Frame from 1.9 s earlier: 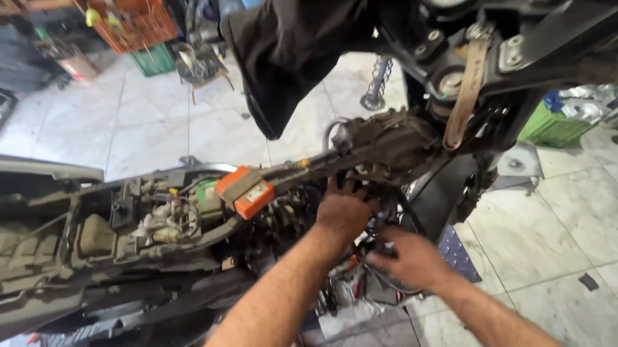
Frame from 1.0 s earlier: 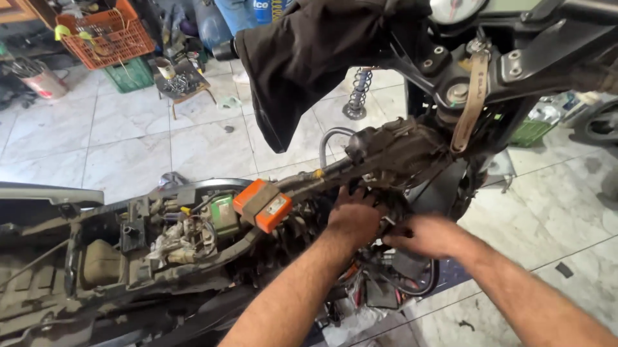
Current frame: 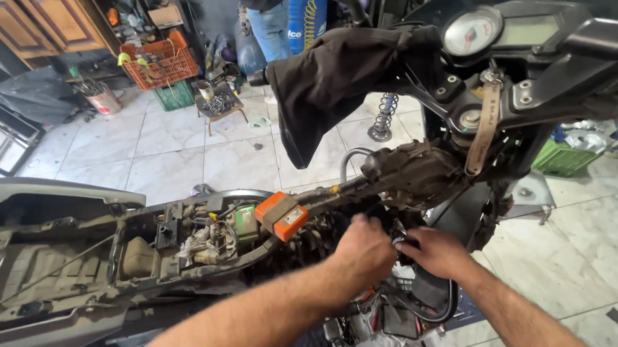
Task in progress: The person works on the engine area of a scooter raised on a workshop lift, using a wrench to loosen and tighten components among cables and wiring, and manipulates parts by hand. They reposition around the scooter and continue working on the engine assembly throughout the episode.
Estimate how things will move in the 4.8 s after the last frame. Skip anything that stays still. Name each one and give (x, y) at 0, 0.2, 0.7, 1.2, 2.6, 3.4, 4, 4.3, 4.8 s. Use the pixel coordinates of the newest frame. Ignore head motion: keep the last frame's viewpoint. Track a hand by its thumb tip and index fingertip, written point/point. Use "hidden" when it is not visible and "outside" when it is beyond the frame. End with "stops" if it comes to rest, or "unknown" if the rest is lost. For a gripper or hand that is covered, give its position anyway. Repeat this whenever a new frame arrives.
metal ratchet wrench: (399, 242) (398, 245) (401, 237) hidden hidden (398, 278) (352, 252) (353, 248) (353, 243)
left hand: (383, 255)/(374, 249) (352, 221)/(342, 216) (296, 189)/(288, 186) (402, 247)/(401, 234) (403, 214)/(402, 189) (345, 254)/(342, 237) (340, 243)/(349, 227) (335, 245)/(348, 229) (335, 243)/(347, 226)
right hand: (397, 248)/(409, 244) (397, 246)/(404, 239) (398, 244)/(408, 239) (405, 257)/(406, 248) (430, 321)/(426, 321) (404, 287)/(398, 270) (352, 266)/(351, 249) (346, 279)/(355, 263) (365, 276)/(362, 260)

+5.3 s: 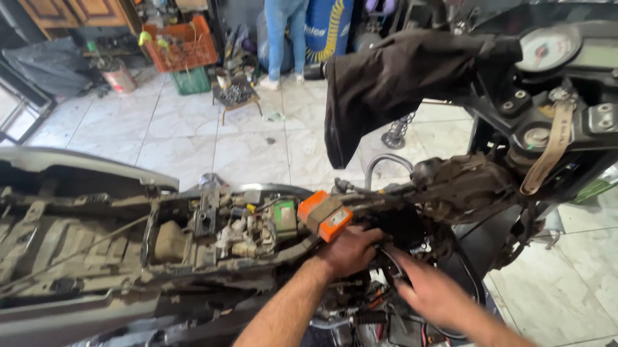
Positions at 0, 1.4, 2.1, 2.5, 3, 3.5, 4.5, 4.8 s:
metal ratchet wrench: (389, 257) (397, 257) (394, 256) (426, 255) (442, 265) (445, 272) (462, 290) outside
left hand: (372, 249)/(382, 236) (372, 251)/(382, 238) (372, 254)/(381, 238) (380, 256)/(374, 239) (380, 250)/(369, 239) (385, 252)/(374, 237) (378, 247)/(367, 235) (378, 250)/(370, 236)
right hand: (397, 288)/(393, 257) (389, 287)/(399, 272) (382, 280)/(392, 265) (423, 270)/(425, 266) (447, 273)/(449, 268) (443, 277)/(444, 277) (458, 302)/(457, 298) outside

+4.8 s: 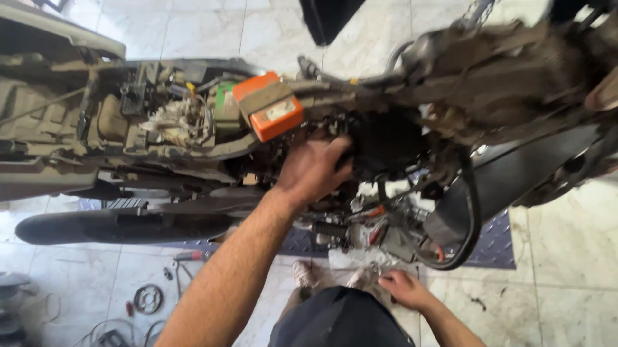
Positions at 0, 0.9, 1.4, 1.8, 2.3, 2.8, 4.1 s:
right hand: (381, 280)/(381, 281) (384, 280)/(387, 273) (427, 176)/(439, 166) (412, 168)/(427, 162) (415, 165)/(422, 164) (414, 163)/(426, 159) (412, 167)/(427, 163)

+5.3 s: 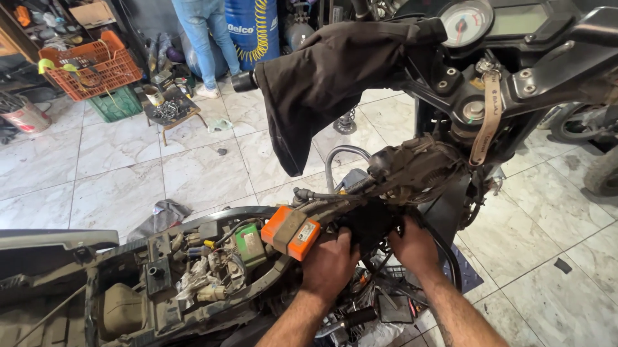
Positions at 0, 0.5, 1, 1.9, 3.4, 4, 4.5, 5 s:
right hand: (392, 231)/(396, 221) (391, 232)/(397, 224) (392, 229)/(394, 223) (431, 251)/(434, 223) (430, 249)/(429, 222) stops

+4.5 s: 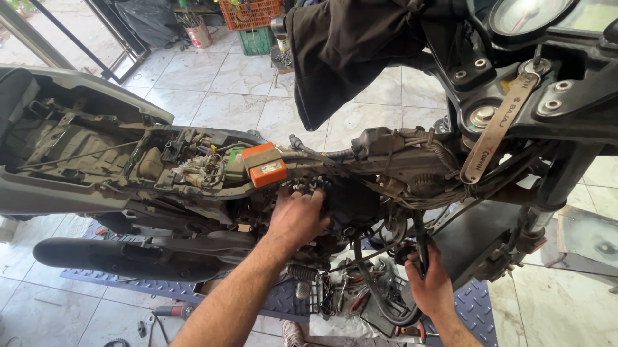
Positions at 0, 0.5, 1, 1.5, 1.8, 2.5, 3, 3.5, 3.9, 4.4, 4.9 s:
left hand: (326, 218)/(315, 205) (325, 217)/(316, 202) (323, 219)/(315, 204) (324, 220)/(315, 204) (323, 219)/(316, 206) (325, 220)/(314, 204) (326, 220)/(315, 202) (327, 220)/(316, 202) (324, 221)/(315, 202) (313, 211)/(302, 204) (201, 318)/(201, 327)
right hand: (408, 263)/(426, 237) (408, 262)/(426, 236) (409, 262)/(423, 240) (409, 262)/(424, 241) (409, 262)/(426, 238) (409, 263)/(423, 242) (409, 263)/(424, 240) (410, 264)/(423, 240) (409, 263)/(421, 243) (411, 262)/(425, 241) (416, 260)/(420, 251)

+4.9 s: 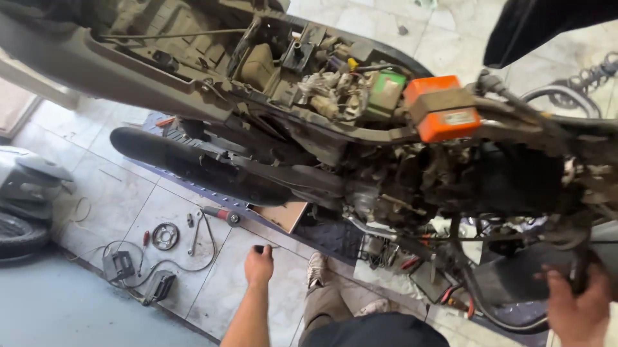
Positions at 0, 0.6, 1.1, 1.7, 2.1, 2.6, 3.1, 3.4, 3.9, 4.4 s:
left hand: (267, 246)/(264, 252) (361, 276)/(365, 257) (556, 230)/(571, 221) (573, 214)/(597, 186) (564, 223)/(562, 216) (561, 218)/(561, 202) (583, 211)/(606, 181) (585, 215)/(606, 184) (579, 212)/(592, 192) (572, 214)/(579, 198)
right hand: (554, 272)/(562, 264) (553, 276)/(563, 277) (551, 275)/(566, 272) (555, 275)/(563, 269) stops

